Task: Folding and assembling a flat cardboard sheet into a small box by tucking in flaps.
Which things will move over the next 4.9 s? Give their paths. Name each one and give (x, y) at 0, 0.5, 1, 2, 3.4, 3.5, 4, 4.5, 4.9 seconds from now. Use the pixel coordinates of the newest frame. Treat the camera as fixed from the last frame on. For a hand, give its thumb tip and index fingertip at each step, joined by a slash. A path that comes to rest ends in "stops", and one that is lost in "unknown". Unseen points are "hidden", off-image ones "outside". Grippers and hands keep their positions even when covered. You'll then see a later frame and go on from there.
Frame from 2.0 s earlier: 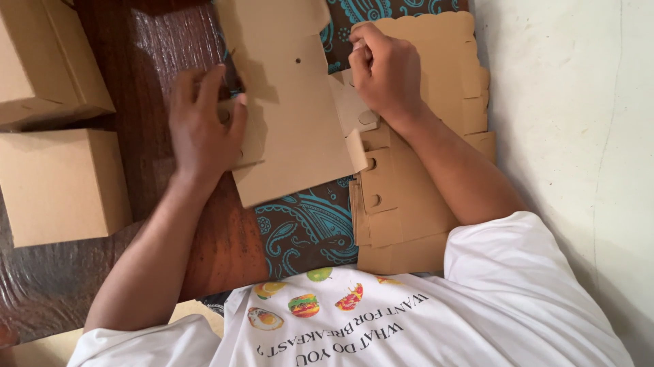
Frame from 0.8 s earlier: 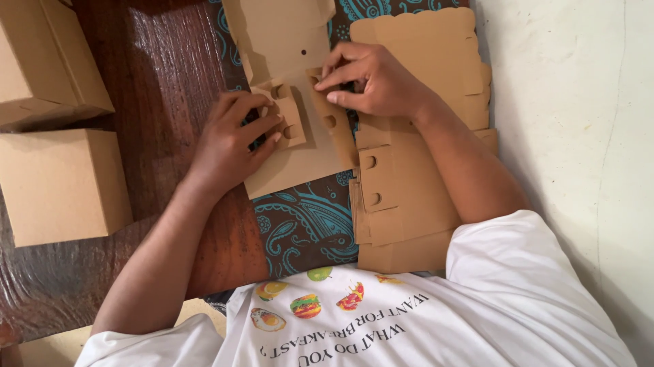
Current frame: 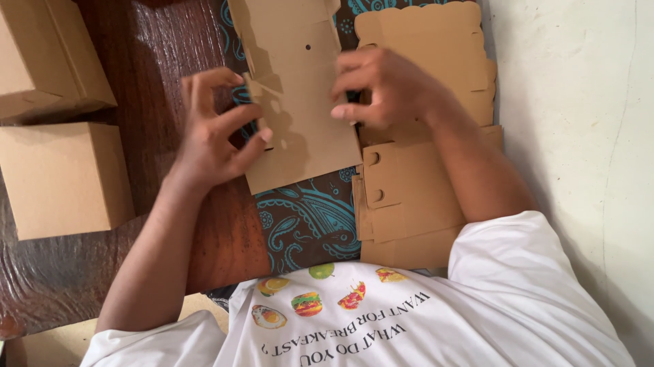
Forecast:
left hand: (263, 129)/(261, 114) (220, 161)/(248, 132) (275, 162)/(253, 125) (278, 155)/(263, 155) (274, 33)/outside (264, 43)/outside (291, 32)/(297, 2) (357, 48)/outside (356, 48)/outside
right hand: (337, 110)/(331, 96) (391, 118)/(359, 96) (352, 143)/(350, 91) (344, 104)/(358, 92) (299, 15)/outside (307, 29)/outside outside outside outside

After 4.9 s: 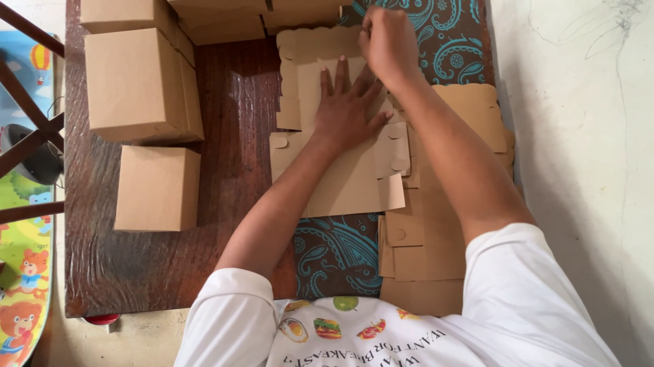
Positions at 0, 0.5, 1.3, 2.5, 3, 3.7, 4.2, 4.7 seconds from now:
left hand: (390, 113)/(385, 74) (367, 81)/(364, 63) (361, 88)/(370, 48) (371, 90)/(375, 46) (373, 89)/(375, 47) (373, 85)/(374, 49) (371, 84)/(374, 48) (370, 82)/(373, 54)
right hand: (368, 32)/(369, 30) (373, 51)/(371, 50) (381, 52)/(379, 31) (373, 46)/(375, 34) (376, 48)/(374, 35) (374, 48)/(376, 36) (374, 47)/(376, 31) (382, 42)/(379, 31)

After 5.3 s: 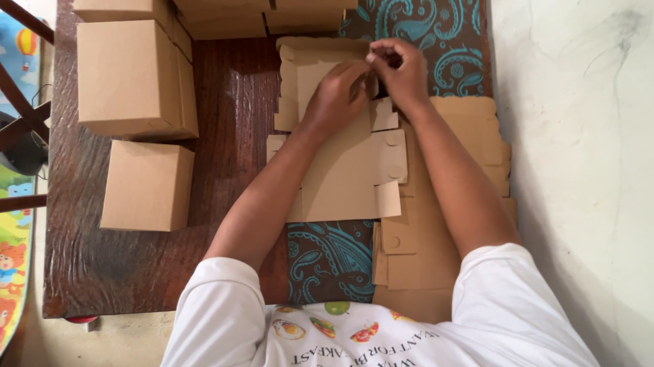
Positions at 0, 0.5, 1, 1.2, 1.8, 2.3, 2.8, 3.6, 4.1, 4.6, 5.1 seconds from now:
left hand: (360, 88)/(373, 65) (285, 72)/(268, 52) (285, 70)/(279, 45) (283, 63)/(287, 53) (288, 55)/(290, 49) (298, 65)/(295, 56) (301, 69)/(299, 61) (280, 64)/(286, 46) (283, 73)/(290, 53) (287, 64)/(291, 60) (287, 63)/(291, 60)
right hand: (372, 57)/(371, 50) (378, 58)/(374, 50) (303, 132)/(296, 99) (303, 132)/(295, 103) (301, 139)/(300, 111) (301, 118)/(296, 100) (308, 82)/(304, 63) (302, 94)/(299, 56) (302, 94)/(299, 56) (302, 97)/(298, 59) (302, 97)/(305, 56)

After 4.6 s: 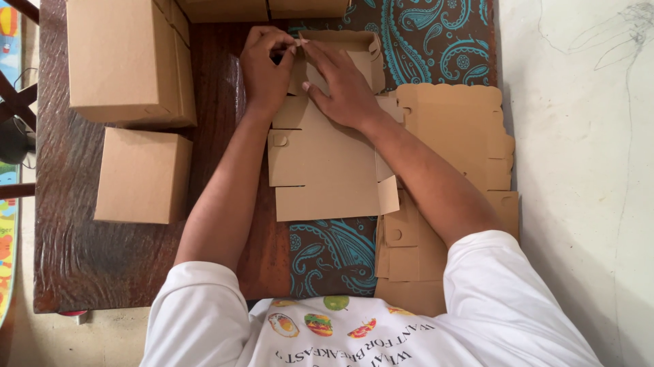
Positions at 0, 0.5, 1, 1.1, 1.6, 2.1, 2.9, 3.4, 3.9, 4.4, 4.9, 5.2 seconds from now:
right hand: (305, 83)/(302, 41) (306, 82)/(310, 38) (306, 83)/(300, 53) (305, 85)/(300, 55) (303, 94)/(298, 57) (304, 94)/(300, 56) (305, 94)/(304, 56) (302, 101)/(302, 54) (302, 103)/(300, 66) (304, 94)/(300, 61) (305, 93)/(299, 65) (305, 94)/(295, 66)

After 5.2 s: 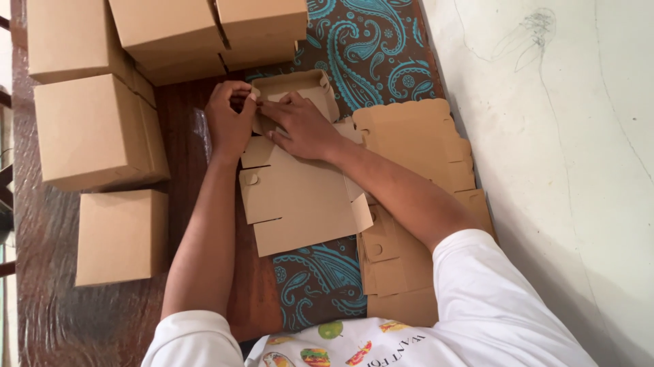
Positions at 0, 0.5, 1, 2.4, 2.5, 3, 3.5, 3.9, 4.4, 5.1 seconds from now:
brown die-cut cardboard box blank: (302, 160) (303, 159) (298, 158) (294, 146) stops
left hand: (249, 95)/(249, 88) (249, 95)/(249, 86) (244, 97)/(241, 81) (321, 181)/(333, 149) (318, 177)/(334, 145) (321, 177)/(340, 147) (327, 181)/(345, 144) (334, 189)/(350, 146) (333, 188)/(348, 147) (336, 196)/(351, 151)
right hand: (268, 131)/(255, 108) (268, 131)/(256, 110) (265, 122)/(259, 107) (335, 149)/(339, 149) (335, 160)/(344, 159) (356, 133)/(359, 123) (348, 137)/(342, 122) (347, 137)/(343, 118) (355, 133)/(348, 120) (355, 131)/(351, 119)

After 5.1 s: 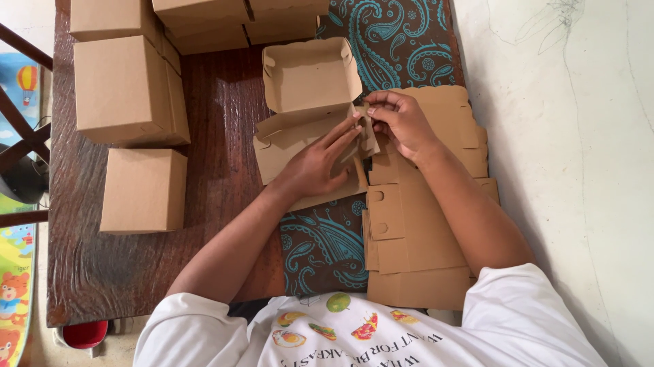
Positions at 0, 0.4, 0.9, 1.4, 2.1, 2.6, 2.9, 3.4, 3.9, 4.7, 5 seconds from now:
left hand: (345, 172)/(364, 128) (348, 167)/(360, 121) (350, 164)/(359, 120) (351, 166)/(361, 120) (281, 115)/(266, 111) (289, 144)/(275, 143) (289, 151)/(281, 144) (264, 136)/(263, 126) (273, 133)/(266, 120) (268, 130)/(264, 118) (267, 131)/(261, 126)
right hand: (369, 111)/(367, 99) (365, 115)/(363, 99) (359, 116)/(362, 107) (356, 114)/(358, 107) (363, 113)/(365, 110) (342, 124)/(331, 94) (280, 155)/(272, 115) (297, 146)/(291, 137) (287, 160)/(280, 139) (283, 160)/(271, 130) (285, 155)/(278, 120)

